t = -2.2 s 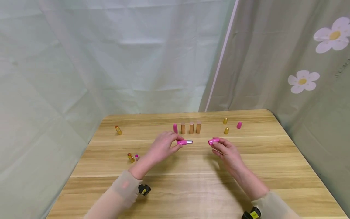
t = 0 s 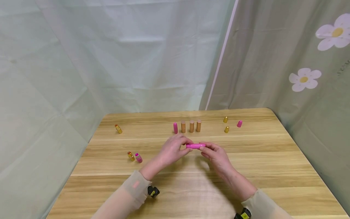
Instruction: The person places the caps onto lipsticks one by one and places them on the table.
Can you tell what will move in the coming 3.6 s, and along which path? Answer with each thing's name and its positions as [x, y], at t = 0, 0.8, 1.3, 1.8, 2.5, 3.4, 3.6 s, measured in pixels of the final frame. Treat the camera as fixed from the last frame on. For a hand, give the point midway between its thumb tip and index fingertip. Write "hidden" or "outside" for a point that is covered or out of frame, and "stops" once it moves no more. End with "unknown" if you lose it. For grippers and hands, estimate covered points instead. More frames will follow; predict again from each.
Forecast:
pink lipstick: [191, 146] [184, 147] [166, 132] [166, 129] [168, 131] stops
pink lipstick cap: [200, 146] [187, 144] [167, 128] [165, 124] [167, 125] stops
left hand: [187, 148] [180, 148] [161, 135] [160, 130] [163, 132] [153, 117] [155, 113]
right hand: [194, 146] [190, 144] [204, 141] [216, 139] [223, 141] [236, 136] [240, 133]

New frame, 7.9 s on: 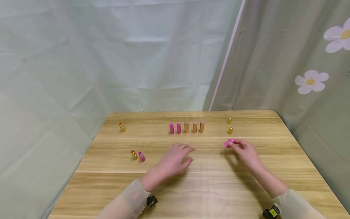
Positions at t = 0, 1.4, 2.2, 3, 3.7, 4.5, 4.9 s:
pink lipstick: [142, 157] [143, 158] [181, 156] [181, 154] [183, 148] [190, 143] [193, 142]
pink lipstick cap: [229, 143] [227, 146] [228, 146] [228, 147] [225, 145] [217, 139] [210, 139]
left hand: [188, 155] [137, 158] [174, 154] [175, 158] [177, 152] [185, 145] [187, 144]
right hand: [223, 143] [221, 146] [222, 146] [221, 147] [218, 144] [211, 138] [204, 139]

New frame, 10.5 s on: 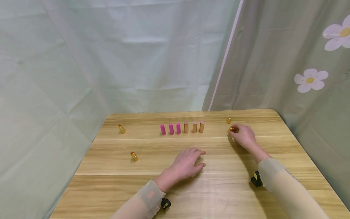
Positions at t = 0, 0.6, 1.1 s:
gold lipstick cap: [231, 130] [229, 127] [223, 132]
left hand: [199, 159] [194, 154] [174, 146]
right hand: [225, 130] [223, 127] [217, 132]

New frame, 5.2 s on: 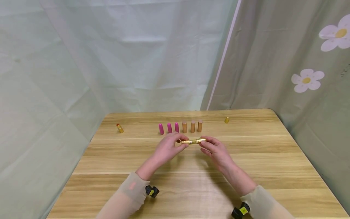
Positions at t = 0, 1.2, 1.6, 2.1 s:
gold lipstick: [188, 142] [189, 144] [188, 146] [178, 146]
gold lipstick cap: [201, 141] [197, 144] [197, 144] [183, 144]
left hand: [183, 144] [186, 145] [186, 147] [174, 147]

